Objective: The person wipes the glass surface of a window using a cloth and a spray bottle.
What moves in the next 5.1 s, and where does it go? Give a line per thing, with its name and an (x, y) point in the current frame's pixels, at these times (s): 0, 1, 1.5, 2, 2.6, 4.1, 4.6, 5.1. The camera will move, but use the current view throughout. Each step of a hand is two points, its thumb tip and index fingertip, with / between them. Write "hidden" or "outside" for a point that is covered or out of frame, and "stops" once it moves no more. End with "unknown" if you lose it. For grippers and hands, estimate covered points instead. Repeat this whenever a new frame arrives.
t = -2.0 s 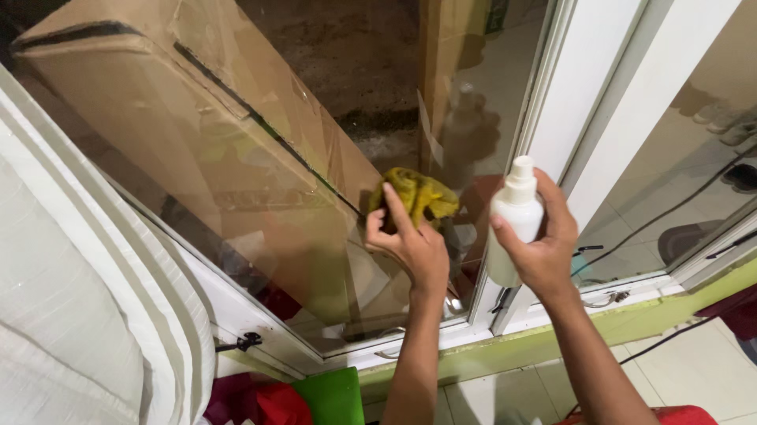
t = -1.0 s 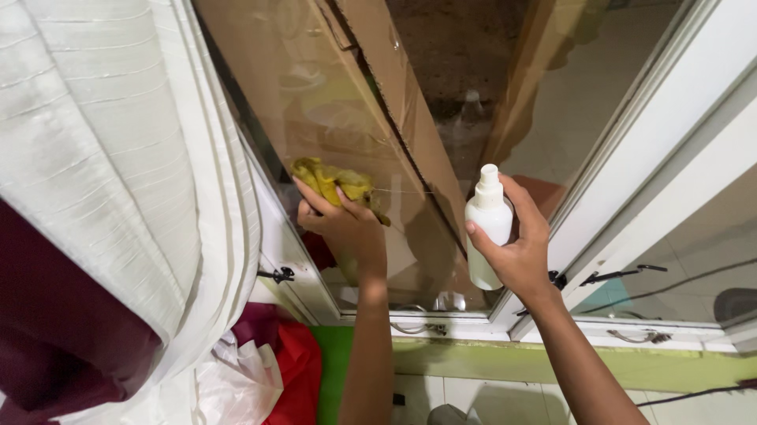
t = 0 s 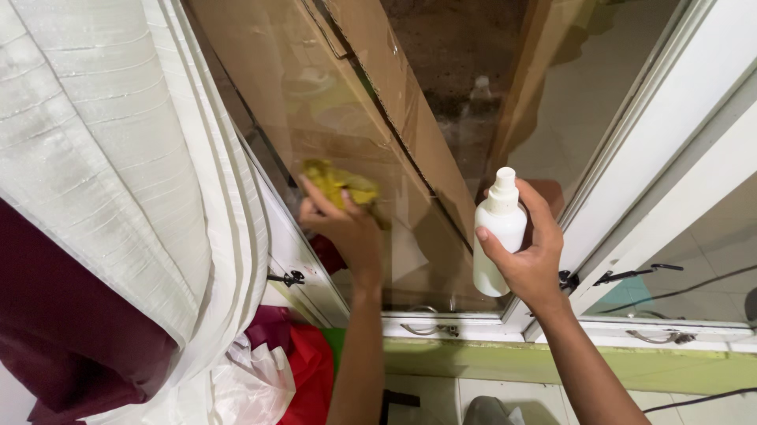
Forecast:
yellow cloth: (341, 187) (303, 189) (361, 195) (287, 204) (359, 175) (380, 188) (412, 188) (361, 198)
white spray bottle: (499, 231) (477, 229) (432, 222) (415, 209) (411, 205) (486, 222) (515, 220) (570, 225)
left hand: (346, 195)/(305, 183) (310, 199)/(269, 189) (369, 208)/(317, 195) (294, 212)/(252, 205) (364, 191)/(323, 168) (378, 200)/(342, 185) (414, 203)/(386, 176) (366, 198)/(323, 194)
right hand: (479, 229)/(509, 179) (458, 226)/(483, 181) (414, 218)/(438, 170) (394, 205)/(418, 159) (394, 195)/(423, 154) (475, 207)/(516, 170) (507, 203)/(552, 166) (561, 211)/(612, 177)

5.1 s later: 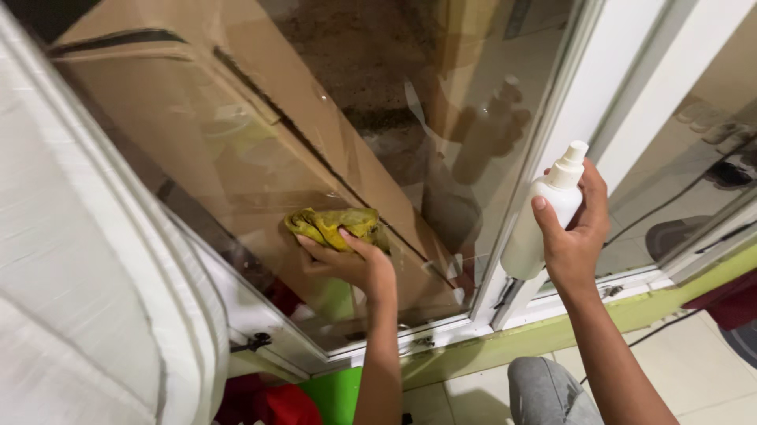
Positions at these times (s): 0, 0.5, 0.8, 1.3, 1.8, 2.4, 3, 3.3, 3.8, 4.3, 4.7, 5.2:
yellow cloth: (336, 226) (492, 174) (442, 174) (395, 187) (437, 191) (286, 234) (487, 150) (436, 157) (250, 240) (432, 167) (420, 184) (310, 222)
white spray bottle: (548, 210) (578, 191) (571, 186) (560, 173) (545, 179) (555, 210) (575, 206) (540, 202) (506, 216) (569, 215) (559, 225) (548, 230)
left hand: (341, 224)/(294, 230) (483, 197)/(473, 171) (437, 191)/(417, 169) (411, 198)/(368, 191) (434, 206)/(430, 187) (308, 243)/(254, 237) (473, 180)/(507, 147) (430, 183)/(449, 153) (264, 250)/(206, 244) (441, 188)/(435, 152) (413, 200)/(432, 167) (326, 229)/(268, 217)
right hand: (537, 198)/(574, 159) (563, 183)/(601, 140) (553, 182)/(584, 132) (537, 175)/(563, 121) (523, 178)/(549, 123) (541, 196)/(567, 152) (561, 189)/(596, 147) (526, 184)/(562, 144) (494, 202)/(523, 160) (559, 199)/(592, 159) (548, 208)/(581, 168) (540, 218)/(566, 173)

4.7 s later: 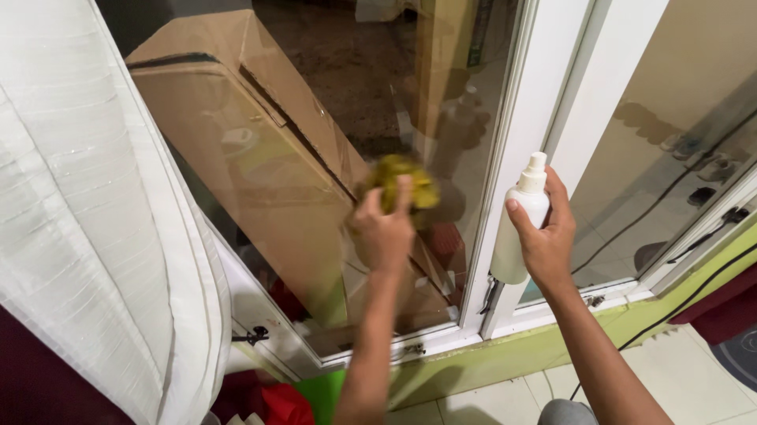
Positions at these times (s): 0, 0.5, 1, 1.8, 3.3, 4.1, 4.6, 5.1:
yellow cloth: (399, 185) (298, 219) (285, 174) (307, 201) (322, 204) (331, 227) (345, 228) (358, 241)
white spray bottle: (522, 217) (513, 222) (531, 172) (551, 176) (576, 133) (537, 138) (554, 150) (557, 100)
left hand: (393, 201)/(409, 170) (313, 227)/(259, 213) (313, 179)/(223, 186) (321, 197)/(257, 179) (308, 189)/(256, 213) (285, 206)/(267, 242) (332, 197)/(310, 219) (361, 229)/(318, 242)
right hand: (510, 202)/(537, 166) (504, 211)/(525, 172) (496, 184)/(531, 140) (534, 176)/(580, 104) (514, 154)/(526, 92) (492, 130)/(523, 54) (505, 148)/(512, 70) (515, 86)/(539, 28)

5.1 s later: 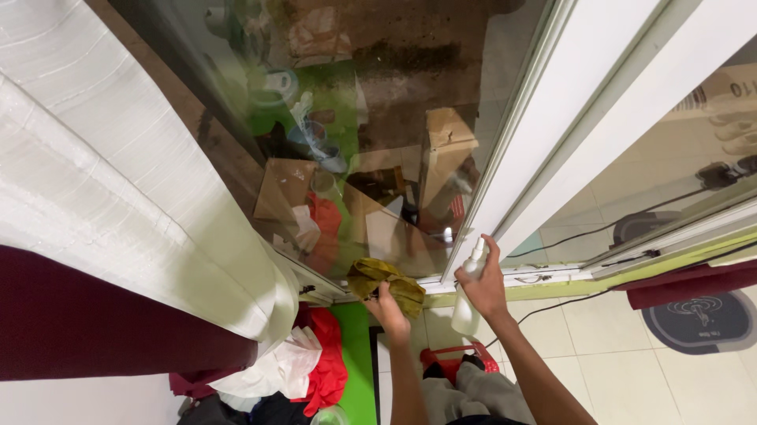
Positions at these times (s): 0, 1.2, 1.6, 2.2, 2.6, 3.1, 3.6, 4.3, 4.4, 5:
yellow cloth: (384, 284) (381, 266) (400, 284) (370, 293) (358, 294) (345, 282) (340, 286) (323, 290) (319, 286) (318, 280)
white spray bottle: (471, 284) (485, 290) (502, 287) (507, 287) (494, 285) (461, 277) (421, 283) (371, 266) (366, 268) (359, 273)
left hand: (386, 284)/(365, 276) (393, 272)/(362, 257) (406, 279)/(381, 276) (372, 297)/(355, 290) (364, 295)/(346, 287) (352, 293)/(341, 280) (344, 284)/(343, 282) (326, 286)/(301, 285) (322, 284)/(295, 284) (314, 280)/(308, 276)
right hand: (459, 271)/(484, 235) (472, 284)/(490, 250) (485, 282)/(497, 251) (488, 283)/(501, 250) (477, 280)/(491, 248) (444, 270)/(457, 244) (409, 279)/(418, 255) (364, 270)/(365, 245) (364, 273)/(358, 250) (354, 279)/(355, 255)

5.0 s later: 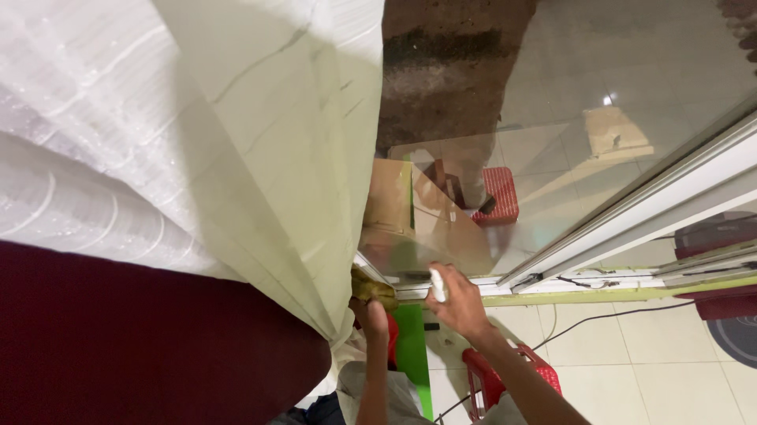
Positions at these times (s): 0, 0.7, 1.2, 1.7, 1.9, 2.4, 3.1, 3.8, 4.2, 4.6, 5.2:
yellow cloth: (371, 289) (381, 282) (464, 272) (428, 270) (420, 272) (482, 269) (550, 258) (478, 261) (447, 263) (525, 252) (549, 247)
white spray bottle: (439, 288) (539, 297) (582, 298) (592, 284) (605, 287) (634, 283) (661, 277) (659, 274) (662, 271) (664, 269) (678, 268)
left hand: (368, 289)/(359, 284) (371, 276)/(356, 272) (474, 275)/(436, 259) (437, 282)/(409, 265) (426, 283)/(401, 265) (488, 276)/(455, 261) (563, 263)/(539, 253) (479, 273)/(460, 254) (458, 266)/(431, 259) (541, 269)/(507, 249) (562, 267)/(530, 245)
right hand: (431, 294)/(434, 266) (519, 291)/(553, 265) (562, 286)/(607, 255) (574, 286)/(597, 255) (586, 285)/(605, 264) (615, 285)/(635, 261) (646, 286)/(666, 250) (638, 275)/(660, 251) (640, 275)/(663, 248) (643, 280)/(672, 240) (655, 278)/(685, 246)

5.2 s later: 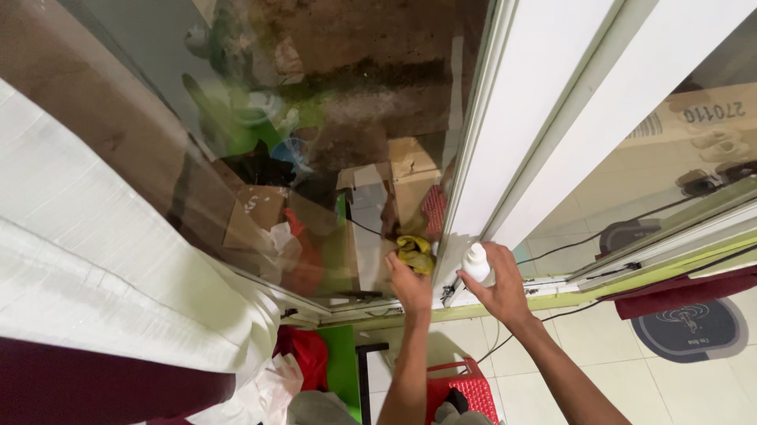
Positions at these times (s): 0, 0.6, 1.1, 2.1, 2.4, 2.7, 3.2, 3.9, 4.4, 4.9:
yellow cloth: (414, 254) (370, 262) (432, 252) (410, 250) (377, 252) (359, 258) (393, 254) (376, 256) (422, 249) (379, 257)
white spray bottle: (474, 266) (476, 263) (472, 262) (460, 263) stops
left hand: (425, 270)/(398, 253) (376, 266)/(357, 263) (427, 264)/(419, 254) (411, 263)/(392, 247) (380, 266)/(362, 251) (363, 267)/(346, 256) (398, 267)/(380, 255) (382, 263)/(362, 263) (425, 262)/(406, 253) (385, 264)/(366, 264)
right hand: (461, 274)/(477, 248) (460, 269)/(477, 244) (456, 271)/(477, 241) (441, 266)/(462, 237) stops

